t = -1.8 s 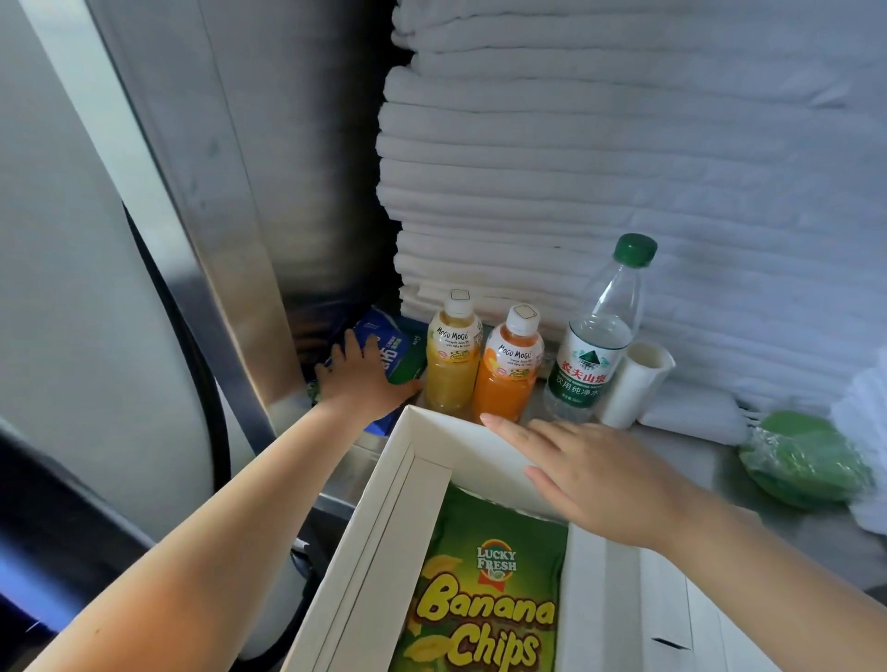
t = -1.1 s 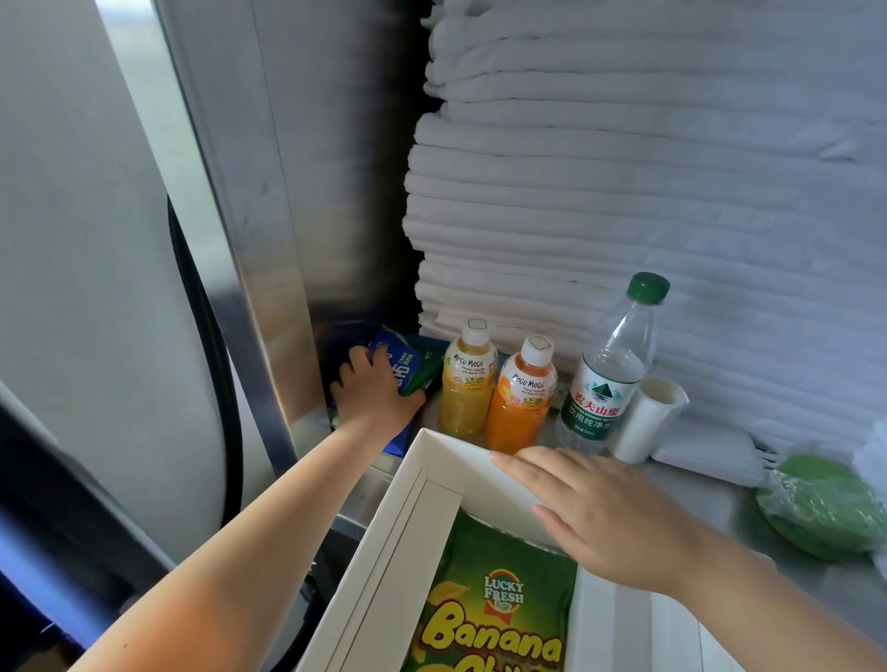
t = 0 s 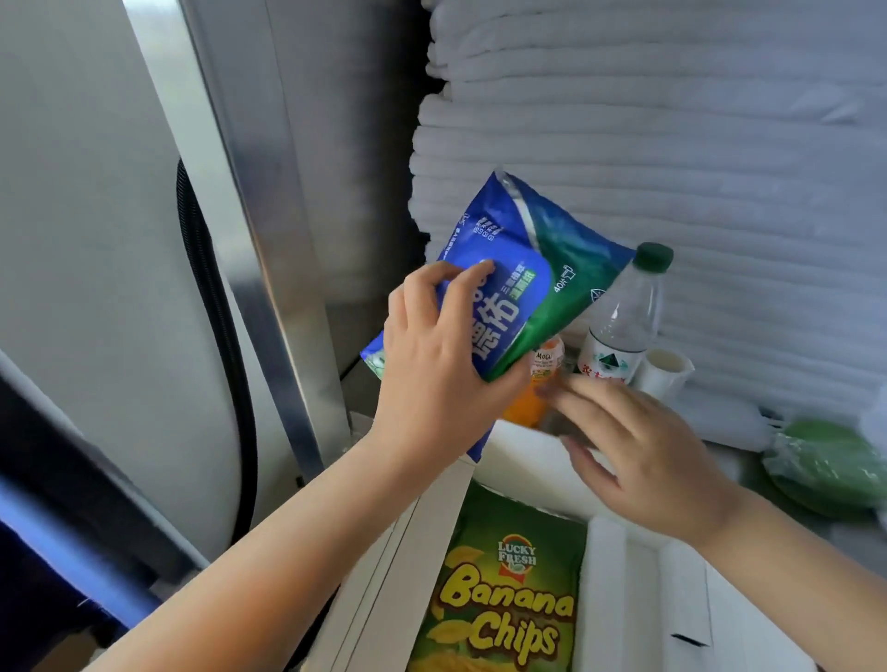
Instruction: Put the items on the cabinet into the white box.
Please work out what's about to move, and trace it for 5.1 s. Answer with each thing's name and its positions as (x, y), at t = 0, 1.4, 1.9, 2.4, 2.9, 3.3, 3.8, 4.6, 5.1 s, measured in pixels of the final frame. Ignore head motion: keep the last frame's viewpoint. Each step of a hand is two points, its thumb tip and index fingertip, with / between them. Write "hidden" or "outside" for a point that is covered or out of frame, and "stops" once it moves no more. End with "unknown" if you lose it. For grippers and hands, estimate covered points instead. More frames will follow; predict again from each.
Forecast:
blue and green wet wipes pack: (496, 298) (516, 625) (502, 643) (511, 642) (504, 638) (505, 643) (504, 642) (503, 643) (504, 625)
left hand: (531, 346)/(484, 267) (522, 652)/(533, 515) outside/(521, 557) outside/(529, 573) (502, 665)/(526, 531) (500, 661)/(523, 531) outside/(523, 544) (499, 669)/(533, 552) (507, 631)/(541, 535)
right hand: (564, 427)/(541, 382) (606, 564)/(623, 594) (571, 632)/(557, 602) outside/(545, 576) (547, 649)/(534, 538) (532, 671)/(533, 540) outside/(533, 548) (546, 631)/(540, 559) (552, 610)/(538, 563)

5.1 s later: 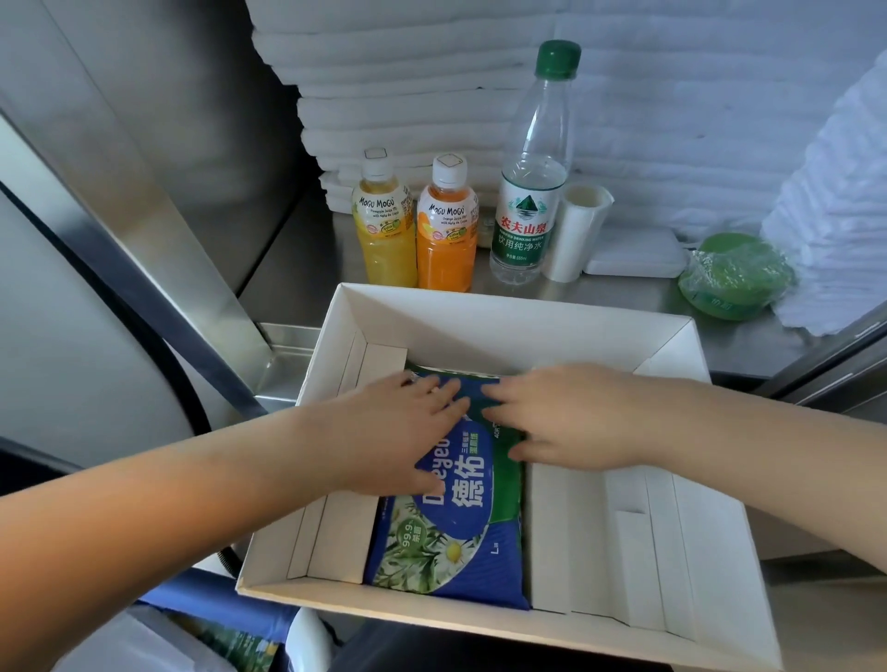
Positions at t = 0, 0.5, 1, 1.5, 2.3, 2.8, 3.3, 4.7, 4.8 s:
yellow Mogu Mogu bottle: (384, 224) (384, 224) (388, 230) (329, 219) (292, 212) (277, 218) stops
orange Mogu Mogu bottle: (448, 227) (448, 227) (445, 235) (422, 229) (344, 213) stops
small light blue carton: hidden hidden hidden (350, 191) (350, 191) (380, 202) (376, 230) (473, 204) (487, 211)
left hand: (456, 475)/(478, 386) (400, 312)/(420, 285) (399, 220)/(375, 128) (334, 203)/(299, 115) (286, 199)/(219, 111) (399, 284)/(373, 200) (408, 327)/(396, 252) (431, 326)/(384, 199) (445, 331)/(410, 193)
right hand: (494, 447)/(479, 411) (507, 303)/(494, 299) (445, 218)/(420, 143) (424, 222)/(402, 161) (356, 208)/(361, 138) (425, 262)/(392, 224) (400, 278)/(395, 219) (490, 291)/(482, 204) (496, 296)/(488, 211)

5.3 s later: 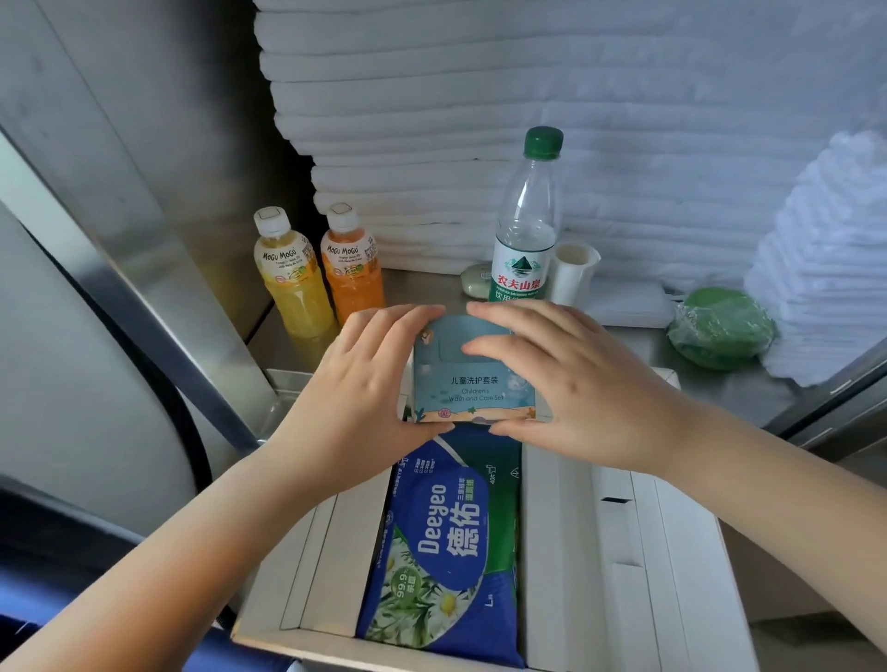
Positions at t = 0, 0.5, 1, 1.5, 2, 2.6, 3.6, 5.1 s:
small light blue carton: (474, 369) (468, 446) (448, 447) stops
left hand: (452, 418)/(433, 309) (459, 488)/(455, 383) (428, 474)/(432, 404) (429, 533)/(445, 447) (426, 556)/(439, 456) (416, 535)/(444, 454) (437, 527)/(450, 438) (435, 385)/(442, 349)
right hand: (493, 425)/(475, 347) (497, 513)/(468, 425) (470, 495)/(454, 428) (513, 511)/(466, 456) (519, 514)/(470, 463) (522, 516)/(468, 467) (501, 489)/(461, 436) (505, 243)/(545, 175)

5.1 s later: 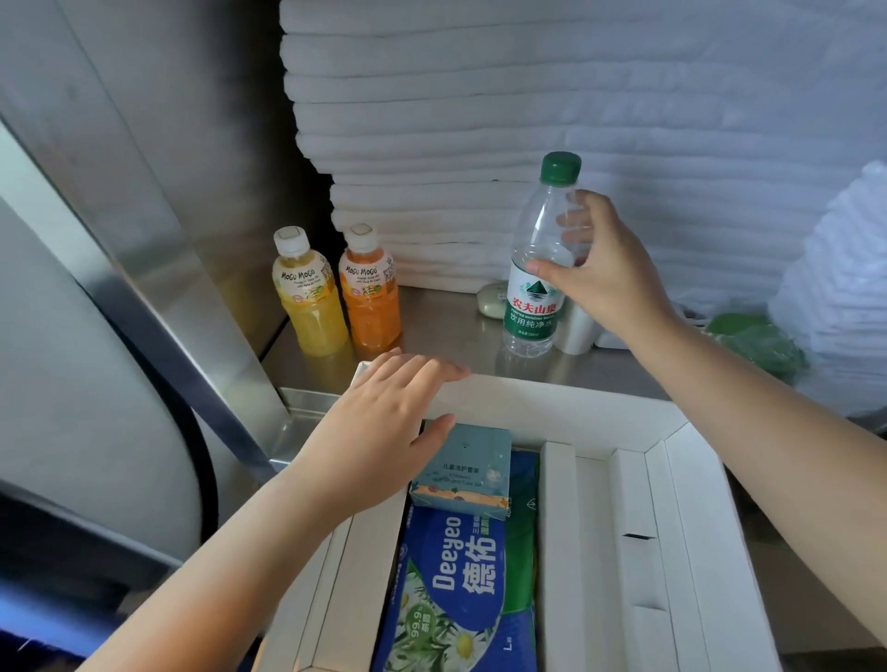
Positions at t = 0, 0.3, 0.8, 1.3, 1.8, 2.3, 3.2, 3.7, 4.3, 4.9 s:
clear water bottle with green cap: (543, 260) (475, 238) (419, 247) stops
white paper roll: (578, 330) (578, 330) (578, 330) (568, 305) (566, 308) (503, 320) stops
small blue bottle: hidden hidden hidden hidden hidden hidden (583, 288) (632, 321) (641, 624) (619, 610)
left hand: (453, 412)/(460, 374) (452, 412)/(459, 376) (448, 412)/(458, 369) (449, 419)/(457, 379) (448, 418)/(456, 377) (448, 419)/(458, 379) (447, 423)/(456, 381) (459, 410)/(472, 365) (501, 455)/(522, 412) (489, 439)/(507, 408)
right hand: (524, 265)/(565, 197) (456, 240)/(494, 176) (397, 251)/(428, 188) (578, 315)/(549, 265) (587, 308)/(555, 272) (517, 318)/(489, 271) (605, 262)/(594, 246) (664, 263)/(625, 242) (600, 557)/(577, 547) (605, 490)/(578, 498)

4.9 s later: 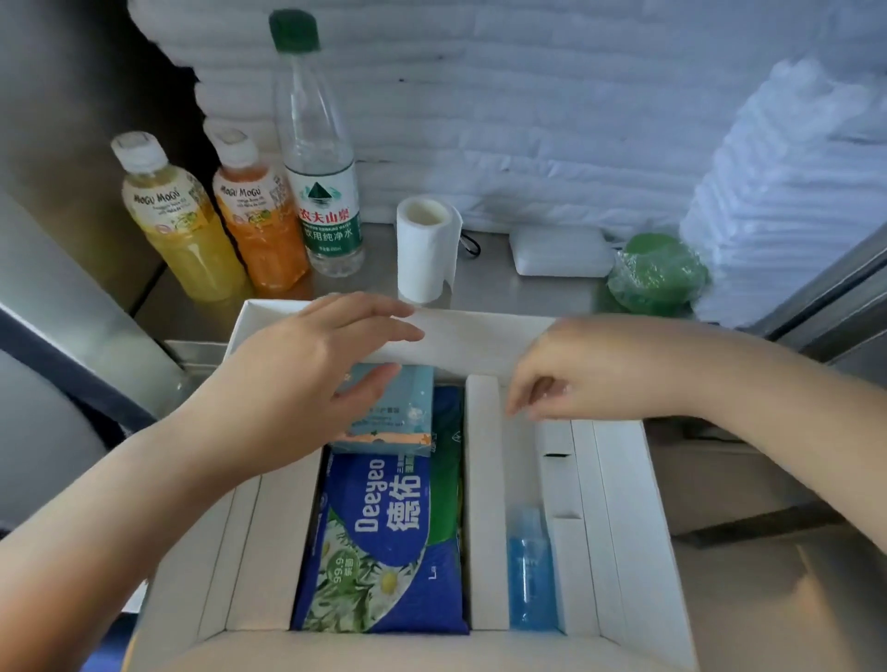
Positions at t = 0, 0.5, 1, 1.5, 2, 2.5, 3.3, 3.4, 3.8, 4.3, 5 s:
pale green earbud case with clip: hidden hidden hidden hidden (468, 243) (479, 248) (526, 290) (512, 330) (479, 364) (482, 430) (526, 451)
left hand: (398, 364)/(421, 331) (384, 332)/(414, 303) (381, 329)/(410, 310) (384, 329)/(411, 313) (381, 331)/(408, 316) (380, 335)/(407, 322) (479, 351)/(479, 285) (507, 356)/(497, 278) (484, 372)/(485, 333) (498, 450)/(463, 412) (548, 465)/(494, 428)
right hand: (524, 407)/(499, 417) (471, 229)/(452, 238) (462, 234)/(453, 230) (452, 234)/(460, 230) (469, 253)/(477, 237) (476, 272)/(478, 225) (554, 329)/(526, 237) (543, 366)/(510, 278) (527, 396)/(491, 344) (525, 345)/(499, 356) (522, 374)/(535, 390)

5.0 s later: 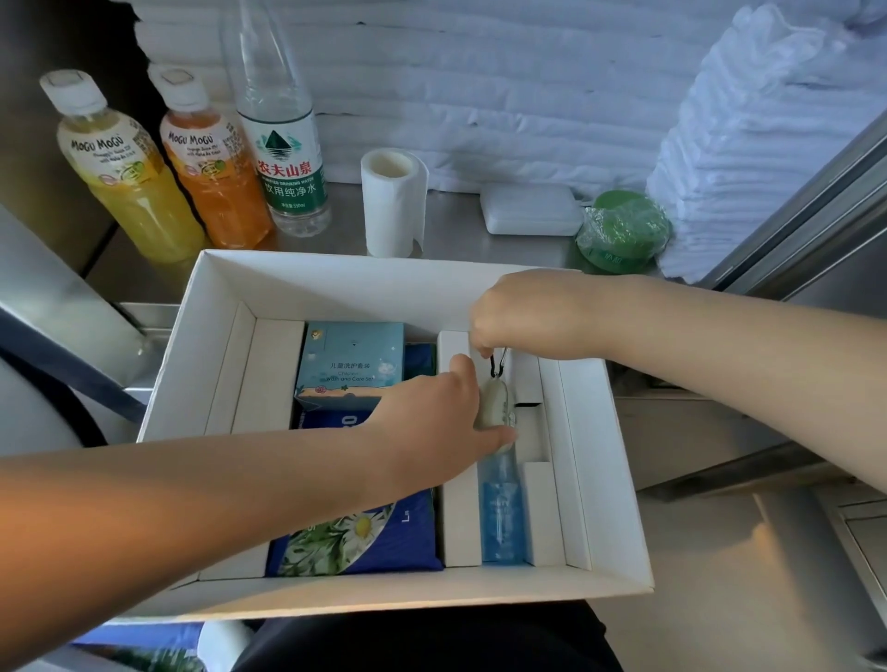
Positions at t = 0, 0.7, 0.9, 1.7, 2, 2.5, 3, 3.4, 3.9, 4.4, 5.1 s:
white paper roll: (394, 202) (394, 202) (394, 202) (394, 202) (394, 202) (394, 202) (394, 202) (394, 202) (394, 202) (388, 204) (383, 173)
left hand: (517, 421)/(465, 389) (494, 431)/(508, 364) (486, 426)/(508, 368) (482, 417)/(509, 356) (481, 397)/(508, 349) (498, 432)/(510, 364) (487, 441)/(501, 346) (320, 304)/(328, 230) (316, 296)/(329, 218) (314, 287)/(325, 208) (381, 220)/(349, 102)
right hand: (491, 334)/(503, 348) (512, 323)/(506, 335) (508, 326)/(505, 335) (555, 376)/(559, 389) (557, 384)/(544, 395) (559, 376)/(543, 384) (531, 390)/(531, 393) (485, 327)/(457, 234) (471, 308)/(435, 244) (371, 199)/(373, 118) (375, 201)/(376, 81)

